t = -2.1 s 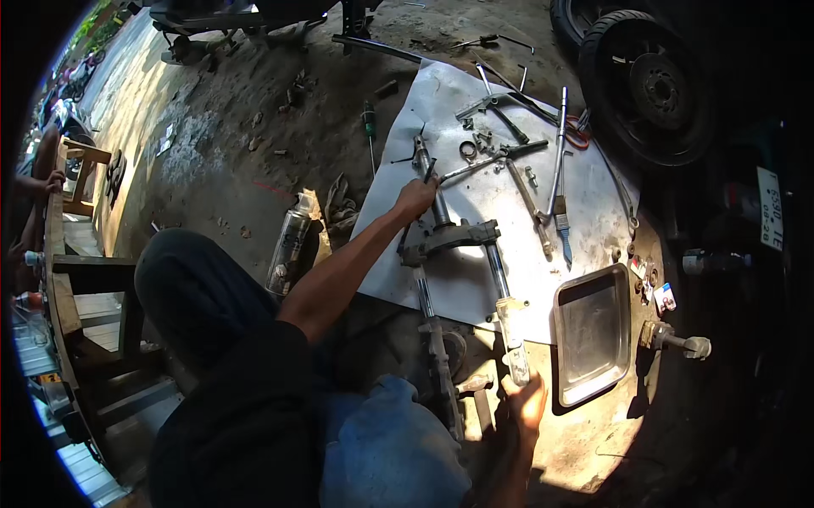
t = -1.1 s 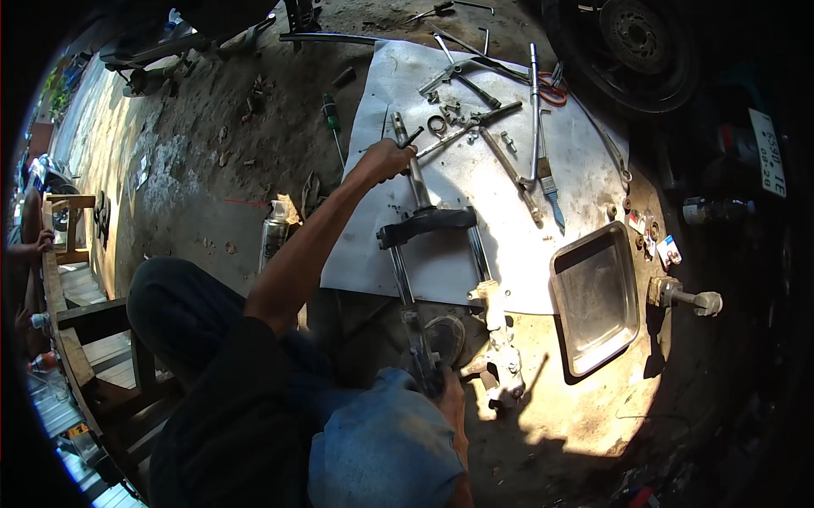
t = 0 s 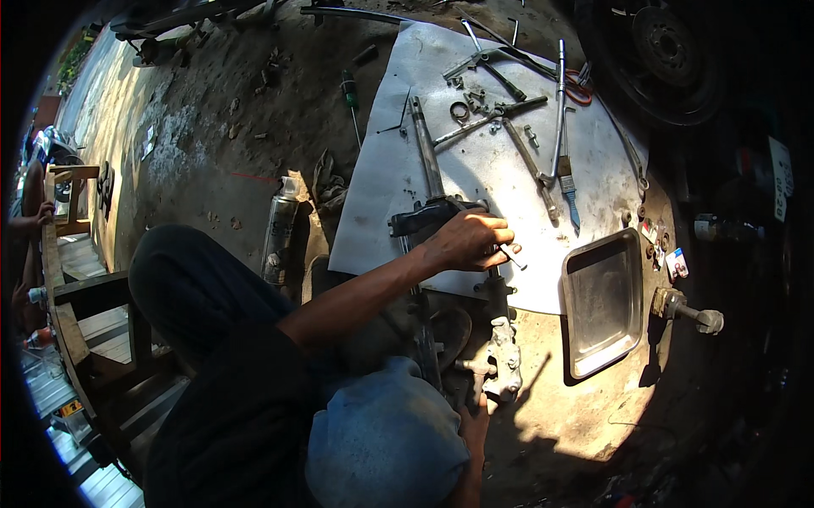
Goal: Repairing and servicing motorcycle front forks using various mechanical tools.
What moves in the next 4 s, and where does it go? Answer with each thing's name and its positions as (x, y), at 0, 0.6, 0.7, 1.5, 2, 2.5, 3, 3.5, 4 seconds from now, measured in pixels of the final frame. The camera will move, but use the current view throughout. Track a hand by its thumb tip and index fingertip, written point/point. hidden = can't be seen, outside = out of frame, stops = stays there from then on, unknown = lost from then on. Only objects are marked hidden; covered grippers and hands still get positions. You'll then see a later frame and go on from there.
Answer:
ball-peen hammer: (478, 385) (514, 379) (520, 372) (550, 378) (546, 377) (516, 393) (498, 358) (501, 345) (520, 340)
thin steel chisel: (500, 246) (498, 245) (498, 245) (477, 243) (465, 247) (463, 246) (464, 253) (474, 249) (478, 247)
left hand: (514, 254)/(499, 245) (507, 256)/(497, 243) (509, 258)/(493, 246) (501, 254)/(488, 254) (491, 260)/(471, 259) (486, 261)/(466, 260) (489, 268)/(471, 267) (498, 265)/(480, 266) (503, 258)/(488, 260)
right hand: (456, 408)/(480, 394) (481, 405)/(507, 389) (485, 397)/(512, 382) (511, 369)/(511, 370) (504, 354)/(503, 358) (462, 348)/(480, 344) (467, 353)/(479, 355) (474, 341)/(489, 344) (490, 360)/(482, 372)

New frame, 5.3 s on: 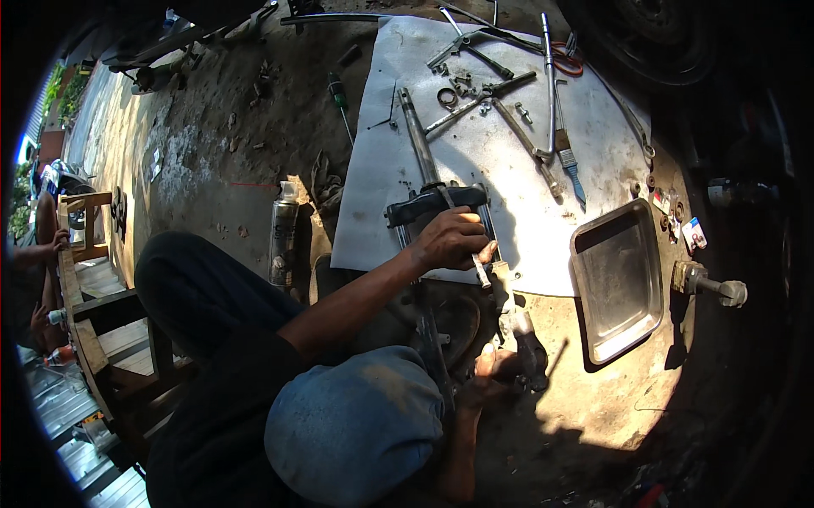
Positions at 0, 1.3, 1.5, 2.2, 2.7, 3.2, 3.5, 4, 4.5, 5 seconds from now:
motorcycle front fork assembly: (435, 203) (435, 203) (435, 203) (435, 203) (435, 203) (435, 203) (435, 203) (441, 205) (478, 173) (460, 193)
ball-peen hammer: (521, 356) (535, 407) (507, 337) (506, 352) (509, 363) (523, 375) (549, 351) (549, 342) stops
thin steel chisel: (466, 236) (474, 236) (464, 234) (458, 237) (461, 238) (453, 229) (391, 135) (412, 142) (426, 139) (409, 165)
left hand: (492, 248)/(474, 252) (501, 244)/(481, 249) (493, 239)/(474, 244) (486, 240)/(466, 247) (484, 244)/(468, 250) (470, 213)/(457, 222) (408, 123)/(400, 138) (429, 130)/(411, 155) (436, 75)/(451, 106) (426, 112)/(431, 139)
right hand: (484, 342)/(485, 346) (496, 367)/(496, 367) (491, 366)/(490, 367) (479, 337)/(482, 340) (470, 342)/(486, 340) (507, 362)/(526, 369) (546, 366)/(561, 356) (502, 353)/(527, 332) (507, 397)/(543, 377) (454, 373)/(481, 351)

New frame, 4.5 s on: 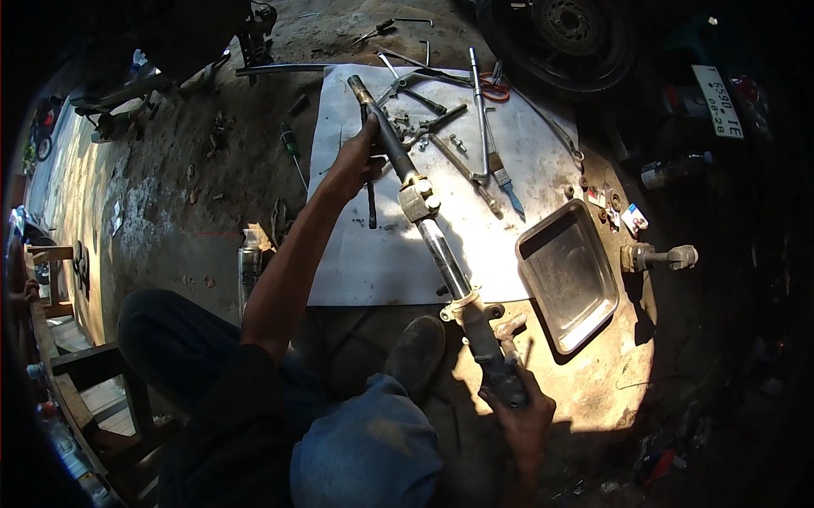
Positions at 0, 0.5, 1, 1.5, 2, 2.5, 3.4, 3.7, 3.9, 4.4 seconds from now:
motorcycle front fork assembly: (418, 201) (406, 222) (403, 219) (396, 220) stops
ball-peen hammer: (510, 340) (510, 340) (510, 340) (510, 340) (527, 352) (494, 322) (504, 399) (480, 341) (479, 346) (453, 331)
thin steel chisel: (369, 178) (355, 205) (355, 149) (456, 250) (442, 242) (433, 251) (420, 256) (411, 251) (410, 251) (420, 258)
left hand: (374, 119)/(388, 146) (366, 154)/(372, 178) (378, 125)/(386, 139) (477, 255)/(464, 248) (465, 247)/(450, 242) (453, 255)/(436, 252) (444, 253)/(431, 258) (439, 254)/(422, 260) stops
right hand: (483, 394)/(512, 370) (429, 386)/(450, 361) (432, 380)/(442, 367) (511, 372)/(528, 348) (518, 379)/(525, 373) (485, 352)/(469, 343) (458, 356)/(451, 359) (463, 357)/(458, 358) (464, 355)/(458, 354) (441, 355)/(451, 359)

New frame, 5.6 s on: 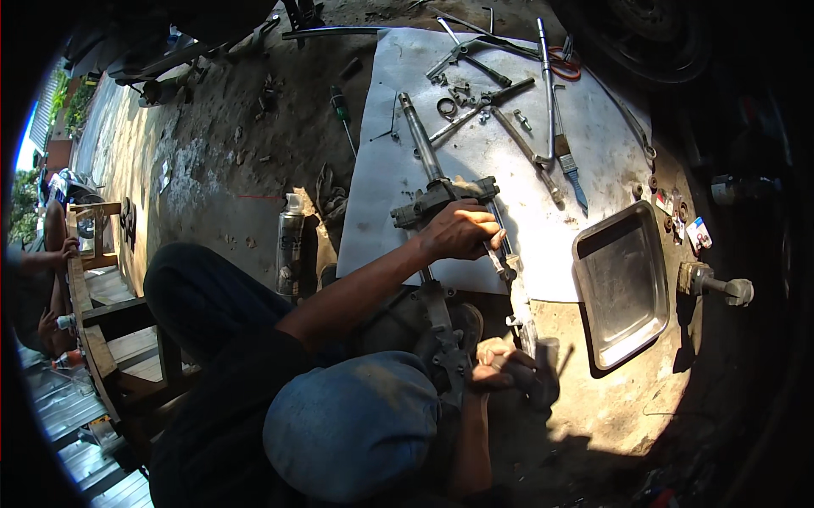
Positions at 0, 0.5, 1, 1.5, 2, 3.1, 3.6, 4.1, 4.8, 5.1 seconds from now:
motorcycle front fork assembly: (443, 198) (443, 198) (420, 196) (460, 172) (425, 192) (418, 202) stops
ball-peen hammer: (530, 376) (559, 368) (554, 370) (554, 370) (554, 370) (557, 367) (596, 371) (527, 311) (504, 295) (511, 296)
thin steel chisel: (481, 236) (385, 144) (389, 165) (421, 151) (373, 161) (484, 230) (465, 224) stops
left hand: (502, 238)/(488, 238) (400, 136)/(390, 151) (410, 132)/(402, 160) (453, 91)/(453, 119) (416, 129)/(416, 142) (497, 252)/(486, 233) (483, 245)/(473, 226) (484, 236)/(467, 222) (478, 245)/(466, 229) (477, 243)/(465, 228)
right hand: (505, 362)/(493, 353) (555, 377)/(562, 378) (506, 342)/(522, 330) (509, 385)/(537, 364) (442, 378)/(468, 354) (542, 385)/(552, 381) (577, 383)/(561, 371) (512, 329)/(503, 317) (508, 331)/(499, 323) (500, 323)/(495, 313)

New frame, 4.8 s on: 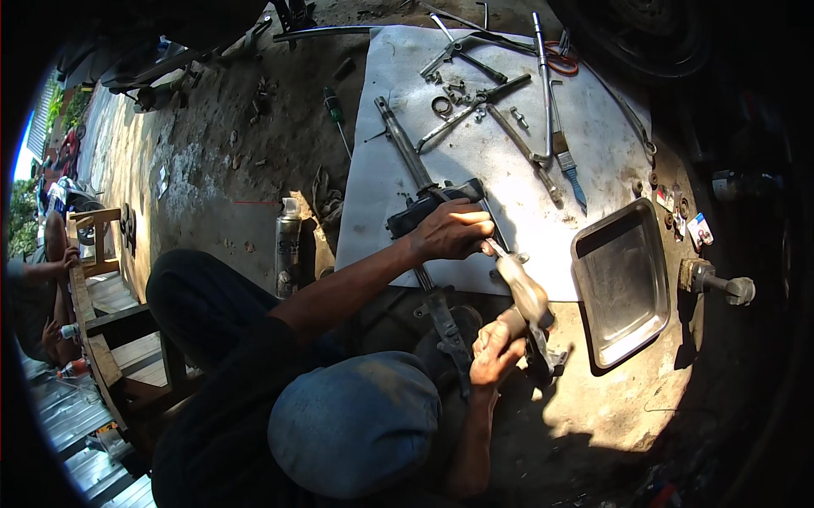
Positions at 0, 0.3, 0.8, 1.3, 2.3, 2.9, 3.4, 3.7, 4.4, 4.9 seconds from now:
ball-peen hammer: (519, 307) (526, 307) (571, 410) (546, 400) stops
thin steel chisel: (477, 229) (483, 229) (382, 102) (347, 136) hidden (353, 180) (286, 211) (307, 253) (373, 247) (373, 247)
aerosol can with red straw: (287, 249) (287, 249) (287, 249) (287, 249) (287, 249) (287, 249) (287, 249) (287, 249) (271, 233) (452, 329)
left hand: (495, 252)/(483, 235) (494, 250)/(482, 234) (379, 86)/(406, 99) (345, 146)/(343, 140) (323, 198)/(329, 174) (341, 183)/(350, 166) (301, 221)/(295, 199) (322, 232)/(322, 221) (312, 252)/(296, 235) (433, 252)/(436, 231)
right hand: (520, 344)/(512, 333) (513, 334)/(509, 322) (555, 412)/(568, 418) (681, 327)/(708, 352) (567, 434)/(585, 441) (447, 422)/(466, 430) (553, 374)/(568, 365) (532, 325)/(536, 311) (400, 300)/(411, 264) (479, 324)/(526, 277)

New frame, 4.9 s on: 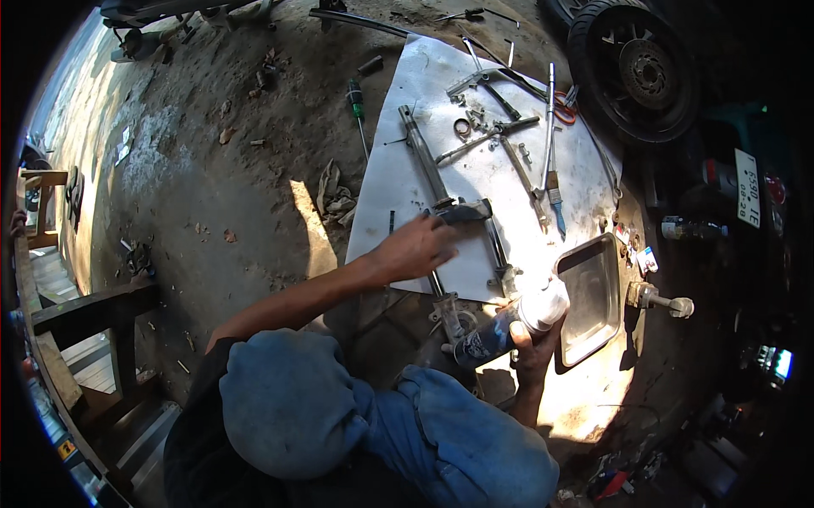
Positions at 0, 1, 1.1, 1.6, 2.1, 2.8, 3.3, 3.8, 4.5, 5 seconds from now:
aerosol can with red straw: (506, 330) (459, 309) (457, 308) (451, 301) (449, 304) (544, 408) (526, 417) (525, 420) stops
left hand: (454, 264)/(452, 244) (383, 232)/(373, 217) (382, 234)/(374, 219) (383, 233)/(377, 223) (382, 234)/(378, 224) (412, 192)/(399, 186) (452, 199)/(428, 205) (453, 199)/(434, 203) (390, 233)/(378, 220) (382, 244)/(372, 236)
right hand: (510, 327)/(539, 290) (456, 282)/(472, 263) (454, 283)/(470, 261) (456, 257)/(466, 244) (465, 256)/(470, 246) (535, 396)/(565, 395) (517, 411)/(544, 404) (531, 381)/(549, 368) (489, 409)/(507, 405) (498, 406)/(514, 408)

